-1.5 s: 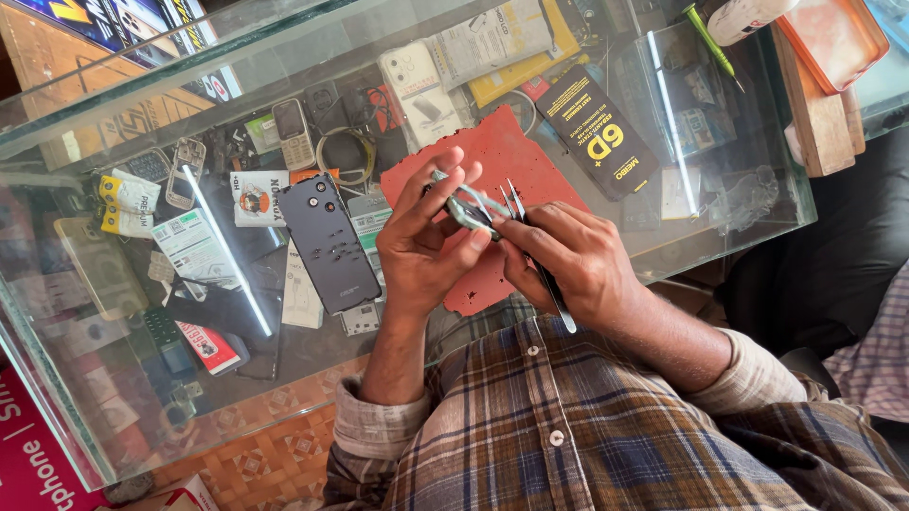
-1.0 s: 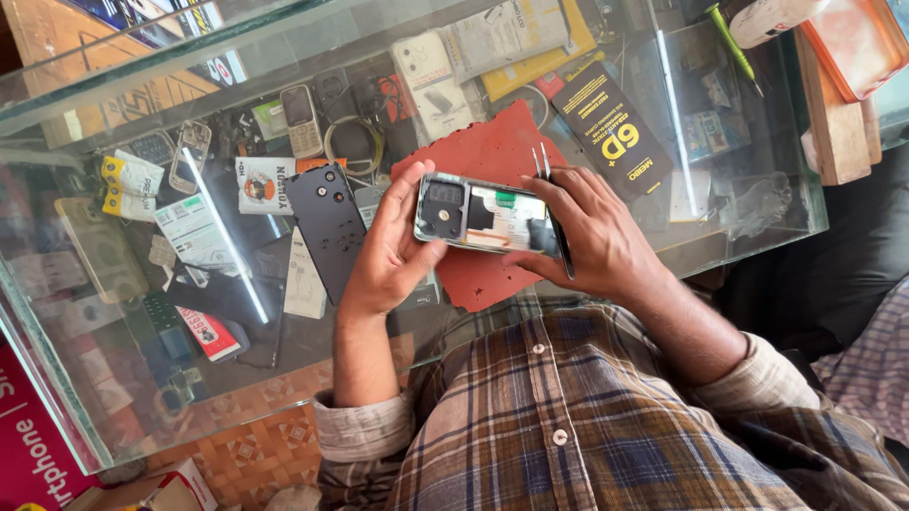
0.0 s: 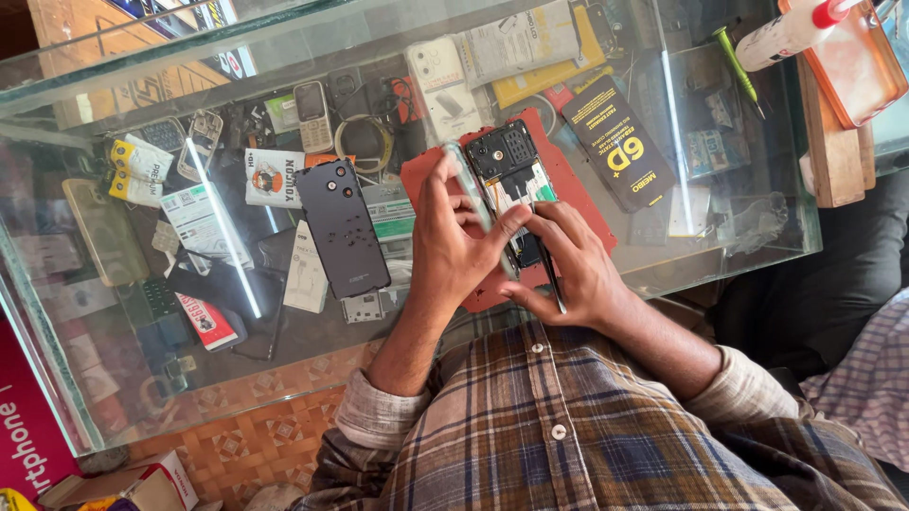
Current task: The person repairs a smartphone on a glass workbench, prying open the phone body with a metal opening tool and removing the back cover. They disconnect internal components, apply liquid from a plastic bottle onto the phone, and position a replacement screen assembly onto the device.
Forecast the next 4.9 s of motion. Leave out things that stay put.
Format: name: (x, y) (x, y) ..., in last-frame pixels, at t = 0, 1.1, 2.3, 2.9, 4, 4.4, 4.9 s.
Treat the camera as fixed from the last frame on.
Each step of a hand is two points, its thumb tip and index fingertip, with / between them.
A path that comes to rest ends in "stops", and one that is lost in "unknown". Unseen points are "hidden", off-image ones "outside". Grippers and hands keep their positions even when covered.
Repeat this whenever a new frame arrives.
hollow phone mid-frame: (479, 209) (462, 220) (483, 241) (469, 245) (447, 212) (458, 221) (407, 225)
black metal tweezers: (545, 263) (546, 178) (677, 67) (650, 165) (683, 92) (696, 86) (729, 127)
black motherboard cover plate: (501, 149) (488, 151) (635, 46) (688, 63) stops
left hand: (520, 211)/(456, 154) (465, 187)/(399, 145) (489, 184)/(475, 165) (472, 178)/(467, 170) (507, 231)/(442, 183) (480, 238)/(436, 189) (373, 236)/(361, 208)
right hand: (501, 288)/(522, 212) (522, 183)/(503, 146) (642, 77)/(656, 66) (647, 142)/(653, 138) (680, 147)/(658, 111) (601, 158)/(607, 111) (555, 202)/(591, 154)

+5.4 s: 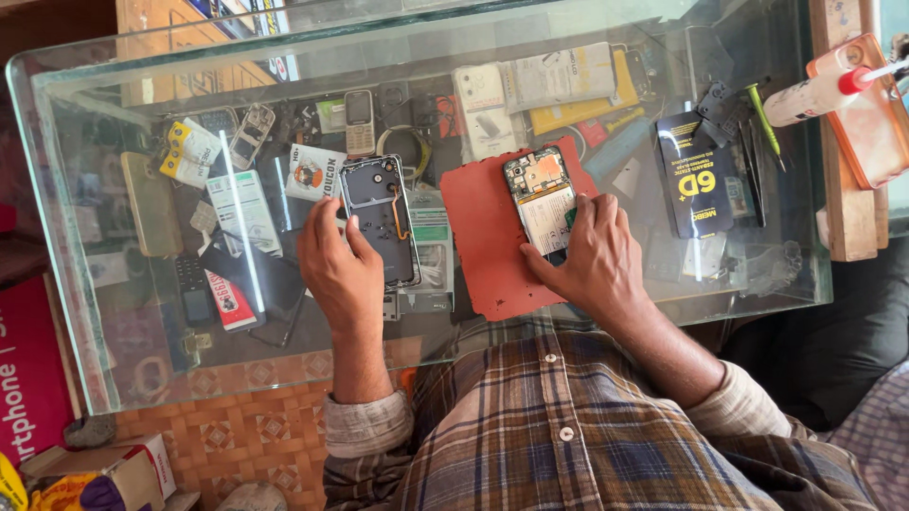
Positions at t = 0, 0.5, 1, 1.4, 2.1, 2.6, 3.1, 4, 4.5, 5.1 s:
opened smartphone body: (547, 204) (547, 219) (533, 206) (494, 213) (501, 217) (495, 212) stops
white battery with green tab: (548, 217) (533, 220) (516, 224) (500, 227) (507, 233) (501, 224) stops
small black speaker module: hidden hidden hidden hidden (516, 266) (515, 263) (512, 266) (540, 275) stops
left hand: (351, 219)/(334, 201) (537, 215)/(551, 185) (516, 199)/(520, 170) (429, 189)/(490, 140) (440, 183)/(520, 168) (428, 176)/(507, 159) (432, 176)/(500, 154) (426, 180)/(486, 155) (426, 183)/(489, 157) (441, 176)/(490, 161)
right hand: (526, 251)/(583, 198) (601, 226)/(553, 235) (556, 243)/(556, 218) (515, 289)/(510, 246) (529, 203)/(537, 193) (517, 280)/(520, 246) (518, 268)/(526, 252) (546, 275)/(551, 235) (526, 233)/(531, 204) (519, 223)/(534, 200)

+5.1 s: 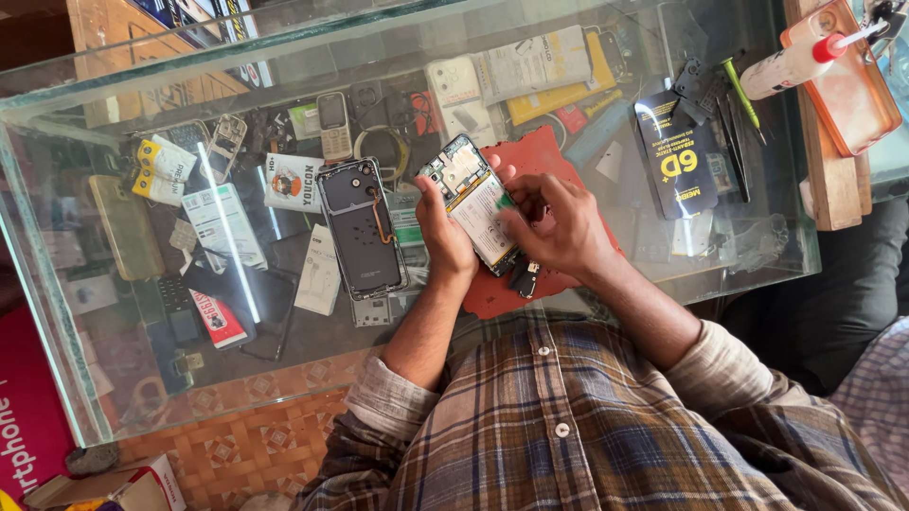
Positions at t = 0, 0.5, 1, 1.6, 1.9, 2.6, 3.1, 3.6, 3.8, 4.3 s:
opened smartphone body: (476, 204) (477, 204) (506, 248) (508, 237) (514, 198) (509, 198) (503, 198) (516, 214) (524, 197) (513, 202)
white battery with green tab: (484, 217) (492, 216) (525, 238) (522, 222) (527, 178) (518, 176) (537, 200) (626, 177) (636, 181) (412, 234)
left hand: (421, 175)/(470, 156) (429, 181)/(464, 162) (504, 234)/(502, 212) (487, 207)/(489, 206) (492, 204)/(490, 195) (481, 189)/(484, 207) (470, 190)/(482, 205) (479, 184)/(476, 208) (489, 192)/(482, 194) (402, 253)/(406, 248)
right hand: (505, 217)/(518, 193) (522, 179)/(526, 183) (515, 191)/(517, 187) (523, 217)/(526, 200) (516, 204)/(521, 217) (497, 182)/(513, 214) (549, 208)/(550, 232) (637, 186)/(653, 151) (637, 189)/(651, 170) (528, 266)/(517, 223)

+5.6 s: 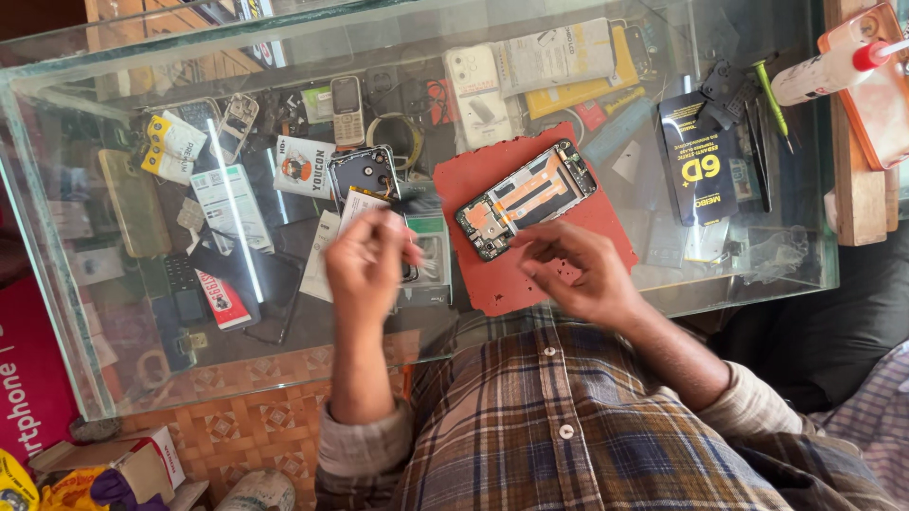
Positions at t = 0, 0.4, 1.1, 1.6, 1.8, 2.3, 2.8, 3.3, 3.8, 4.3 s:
opened smartphone body: (525, 200) (524, 201) (549, 200) (524, 214) (528, 206) (510, 215) (517, 208) (513, 207) stops
small black speaker module: (405, 204) (360, 169) (367, 163) stops
left hand: (403, 220)/(412, 221) (358, 178)/(332, 161) (515, 232)/(523, 214) (486, 207)/(511, 213) (477, 208)/(521, 202) (464, 166)/(523, 160) (520, 199)/(508, 162) (506, 187)/(508, 169) (507, 191)/(511, 169) (506, 193)/(505, 164)
right hand: (530, 269)/(522, 239) (567, 245)/(568, 185) (535, 240)/(591, 195) (528, 239)/(550, 228) (503, 247)/(535, 231) (548, 214)/(537, 191) (553, 226)/(550, 184) (550, 217)/(550, 183) (793, 109)/(802, 109) outside

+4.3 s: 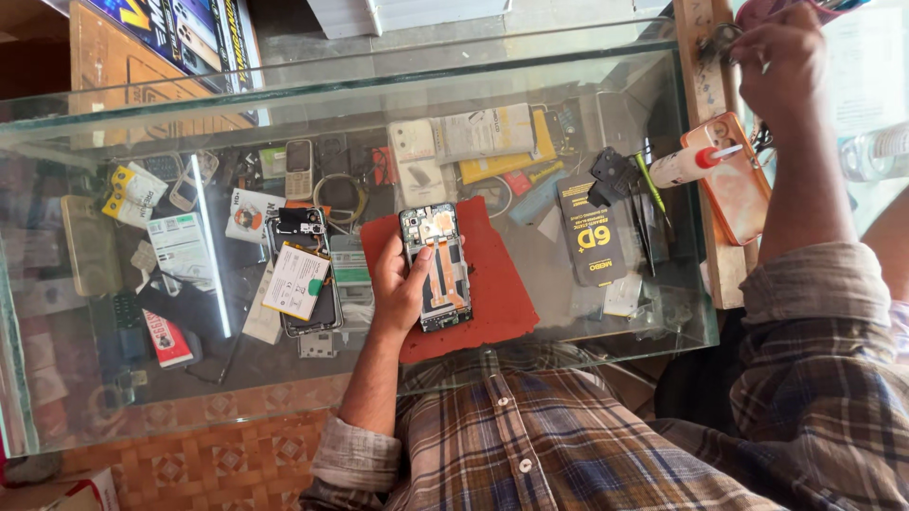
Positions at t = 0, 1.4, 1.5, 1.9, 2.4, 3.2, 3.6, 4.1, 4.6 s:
round dark metal holder: (721, 41) (560, 173) (581, 145) (628, 106) (605, 118) stops
left hand: (429, 250)/(431, 224) (440, 257)/(448, 228) (438, 251)/(448, 227) (398, 228)/(449, 220) (374, 225)/(421, 188) (370, 229)/(419, 219) (371, 233)/(417, 222) (375, 231)/(419, 221) (421, 257)/(419, 218)
right hand: (731, 43)/(733, 33) (582, 188)/(572, 183) (601, 161)/(594, 154) (631, 106)/(635, 94) (457, 272)/(475, 275) (421, 288)/(433, 293) (432, 285)/(442, 295) (454, 276)/(458, 293) (446, 271)/(467, 282)

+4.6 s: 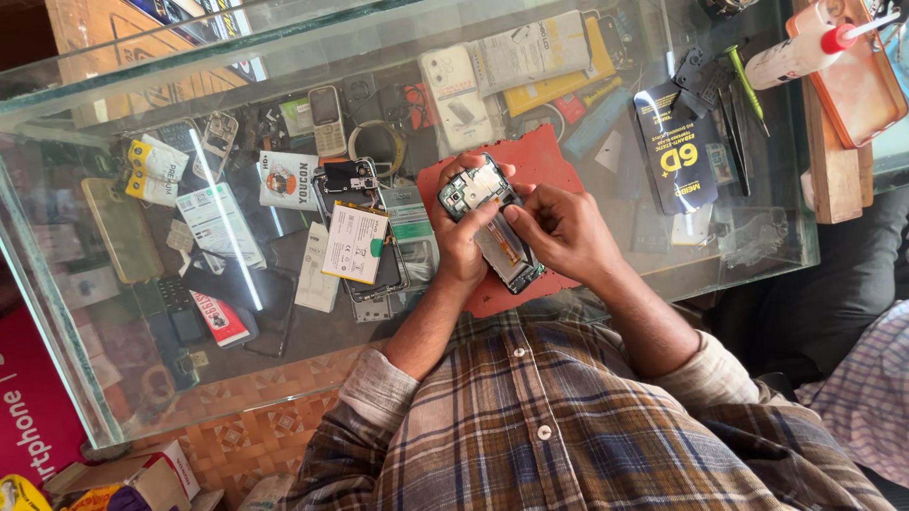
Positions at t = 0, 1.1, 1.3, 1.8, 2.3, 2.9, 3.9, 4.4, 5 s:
opened smartphone body: (491, 226) (500, 221) (499, 220) (502, 222) (508, 231) (496, 220) (497, 216) (504, 208) (518, 195)
left hand: (483, 205)/(476, 161) (513, 199)/(485, 161) (512, 193)/(485, 159) (429, 177)/(491, 144) (445, 183)/(500, 146) (418, 175)/(472, 138) (420, 174)/(471, 131) (455, 172)/(464, 121) (519, 217)/(467, 128)
right hand: (511, 218)/(533, 227) (533, 239)/(570, 225) (545, 239)/(565, 219) (525, 217)/(540, 191) (505, 208)/(506, 177) (566, 268)/(565, 256) (518, 291)/(519, 252) (530, 279)/(532, 245) (562, 249)/(552, 231)

